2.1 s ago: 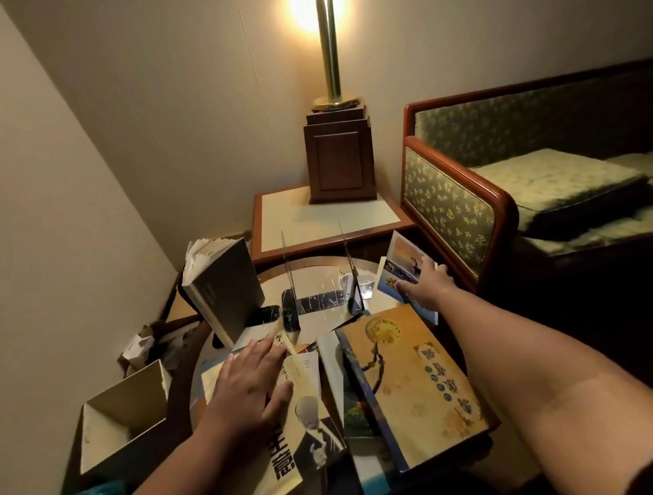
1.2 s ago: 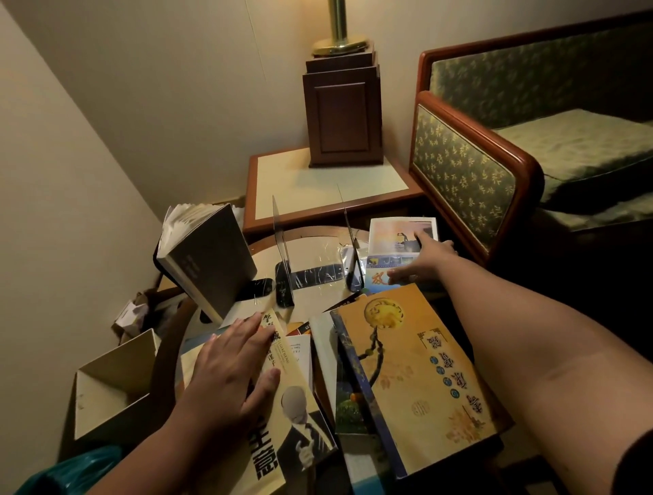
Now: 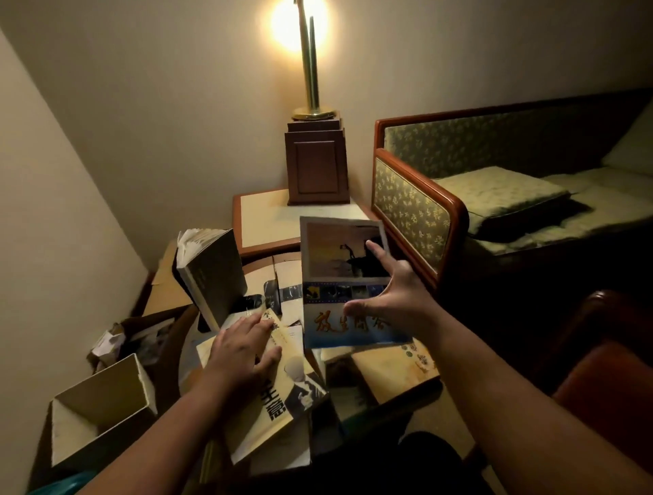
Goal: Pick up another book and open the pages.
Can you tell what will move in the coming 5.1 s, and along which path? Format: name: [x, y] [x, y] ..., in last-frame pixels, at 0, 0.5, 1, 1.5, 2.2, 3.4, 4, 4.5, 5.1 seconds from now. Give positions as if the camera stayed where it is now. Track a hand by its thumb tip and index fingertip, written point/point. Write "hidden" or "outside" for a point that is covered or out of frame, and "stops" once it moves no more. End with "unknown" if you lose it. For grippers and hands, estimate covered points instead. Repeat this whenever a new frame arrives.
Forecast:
blue paperback book with sunset picture: [349, 283] [291, 300] [280, 282] [274, 340] [261, 356] [314, 341] [314, 346] [311, 349] [317, 347]
left hand: [278, 345]/[272, 317] [250, 350]/[250, 328] [269, 359]/[259, 331] [217, 341]/[230, 325] [234, 348]/[223, 327] [294, 343]/[286, 324] [292, 343]/[285, 325] [284, 346]/[270, 310] [293, 345]/[285, 314]
right hand: [345, 307]/[369, 240] [290, 331]/[306, 256] [282, 308]/[298, 227] [278, 359]/[283, 308] [259, 372]/[256, 335] [359, 310]/[360, 289] [313, 344]/[307, 331] [283, 362]/[288, 330] [339, 326]/[324, 307]

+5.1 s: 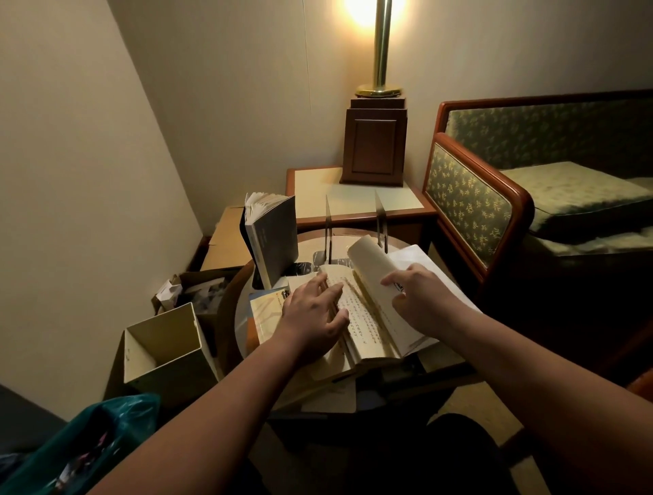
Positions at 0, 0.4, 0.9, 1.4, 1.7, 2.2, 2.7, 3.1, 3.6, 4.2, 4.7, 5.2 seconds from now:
blue paperback book with sunset picture: [369, 311] [371, 312] [373, 311] [386, 307] [387, 308] [381, 311] [385, 311] [380, 311] stops
left hand: [347, 305]/[340, 277] [347, 306]/[341, 279] [349, 300]/[345, 295] [414, 326]/[400, 290] [408, 329]/[388, 279] [408, 331]/[388, 285] [412, 336]/[375, 279] [410, 335]/[375, 279] [412, 335]/[374, 279] [394, 323]/[363, 276] [354, 293]/[337, 272] [360, 299]/[358, 280]
right hand: [394, 294]/[380, 275] [375, 319]/[387, 293] [419, 298]/[415, 263] [431, 308]/[435, 272] [401, 321]/[404, 290] [379, 279]/[389, 260] [418, 339]/[411, 299] [402, 301]/[404, 279] [397, 294]/[400, 267] [407, 317]/[410, 285] [405, 317]/[408, 285] [356, 298]/[364, 290]

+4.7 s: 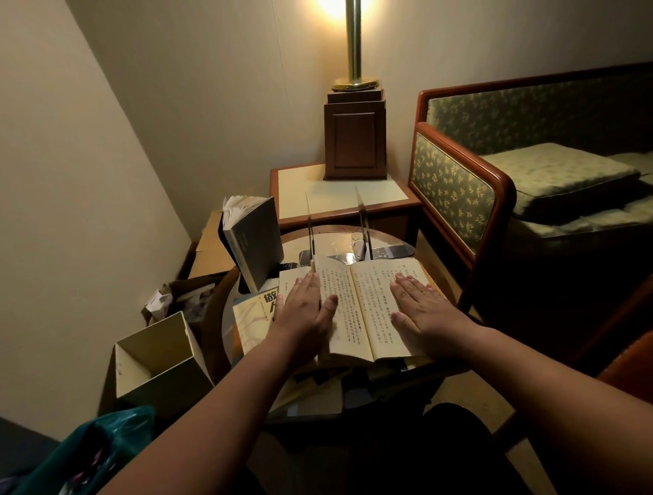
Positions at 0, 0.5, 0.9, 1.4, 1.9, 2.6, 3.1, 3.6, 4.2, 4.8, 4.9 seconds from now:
left hand: [335, 292]/[318, 272] [341, 297]/[338, 278] [354, 295]/[349, 273] [364, 301]/[351, 263] [359, 306]/[346, 276] [362, 309]/[349, 266] [392, 322]/[375, 279] [398, 343]/[375, 282] [400, 343]/[369, 277] stops
right hand: [388, 311]/[390, 279] [335, 297]/[343, 288] [371, 289]/[371, 270] [392, 302]/[389, 288] [365, 317]/[387, 300] [424, 304]/[430, 282] [420, 326]/[402, 296] [390, 318]/[395, 289] [363, 278]/[372, 256] [406, 347]/[399, 308] [399, 339]/[395, 302]

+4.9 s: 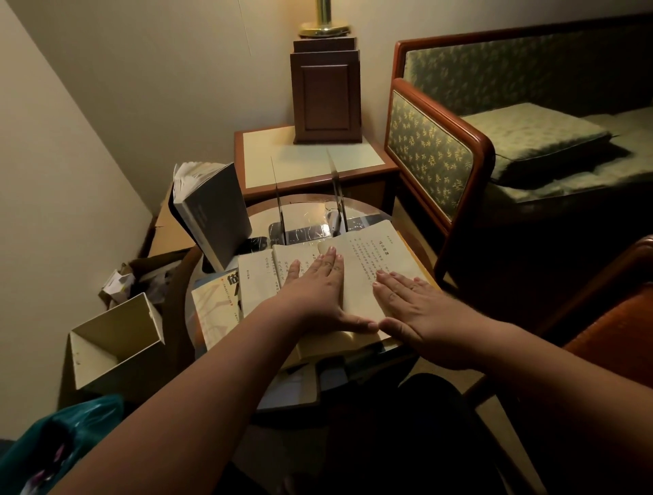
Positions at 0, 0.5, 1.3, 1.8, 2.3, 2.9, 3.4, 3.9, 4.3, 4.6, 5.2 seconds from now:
left hand: [375, 325]/[342, 251] [375, 322]/[344, 252] [353, 304]/[331, 252] [303, 284]/[278, 248] [287, 284]/[286, 248] [329, 267]/[332, 246] [323, 277]/[319, 242] [323, 286]/[315, 252] [325, 286]/[322, 253] [326, 279]/[326, 255] [361, 300]/[345, 251]
right hand: [376, 320]/[372, 279] [339, 257]/[348, 230] [364, 291]/[363, 255] [361, 290]/[362, 256] [359, 289]/[360, 255] [336, 269]/[340, 254] [358, 283]/[346, 267] [330, 305]/[351, 278] [348, 278]/[356, 270] [381, 261]/[383, 262] [396, 272]/[394, 239]

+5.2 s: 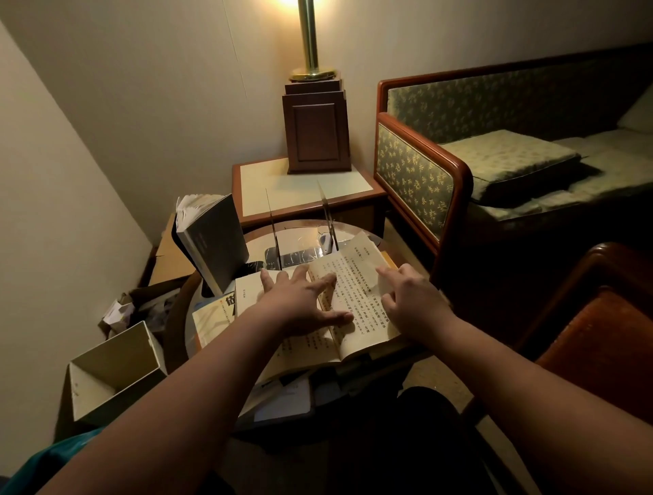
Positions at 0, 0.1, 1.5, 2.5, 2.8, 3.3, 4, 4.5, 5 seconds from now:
blue paperback book with sunset picture: [326, 309] [327, 310] [329, 313] [326, 317] [324, 314] [316, 313] [313, 316] [313, 305] [339, 299]
left hand: [350, 315]/[335, 270] [352, 315]/[337, 270] [354, 321]/[332, 266] [354, 338]/[331, 267] [347, 330]/[331, 267] [283, 290]/[270, 268] [265, 273]/[254, 257] [275, 242]/[271, 230] [316, 216]/[328, 222]
right hand: [381, 286]/[378, 257] [379, 292]/[377, 265] [347, 306]/[347, 274] [347, 295]/[347, 263] [353, 312]/[353, 276] [342, 309]/[340, 275] [343, 311]/[338, 274] [335, 297]/[323, 277] [328, 262]/[341, 245]

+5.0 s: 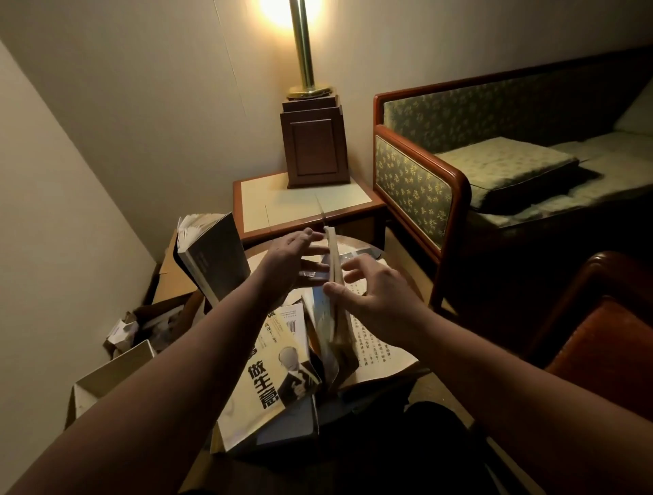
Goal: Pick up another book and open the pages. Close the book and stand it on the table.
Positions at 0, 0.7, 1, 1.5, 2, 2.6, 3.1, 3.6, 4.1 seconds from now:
blue paperback book with sunset picture: [339, 316] [359, 320] [357, 326] [350, 327] [312, 319] [217, 237] [219, 246] [225, 257] [221, 259]
left hand: [314, 233]/[326, 239] [352, 298]/[337, 270] [347, 291]/[328, 273] [331, 293]/[325, 276] [293, 290]/[287, 261] [192, 215]/[170, 174] [208, 233]/[196, 198] [214, 253]/[204, 227] [206, 248]/[199, 224]
right hand: [327, 281]/[339, 263] [380, 311]/[376, 279] [370, 319]/[368, 290] [356, 328]/[359, 287] [324, 319]/[320, 277] [320, 328]/[319, 299] [320, 322]/[317, 296] [306, 321]/[309, 293] [226, 269]/[234, 276]

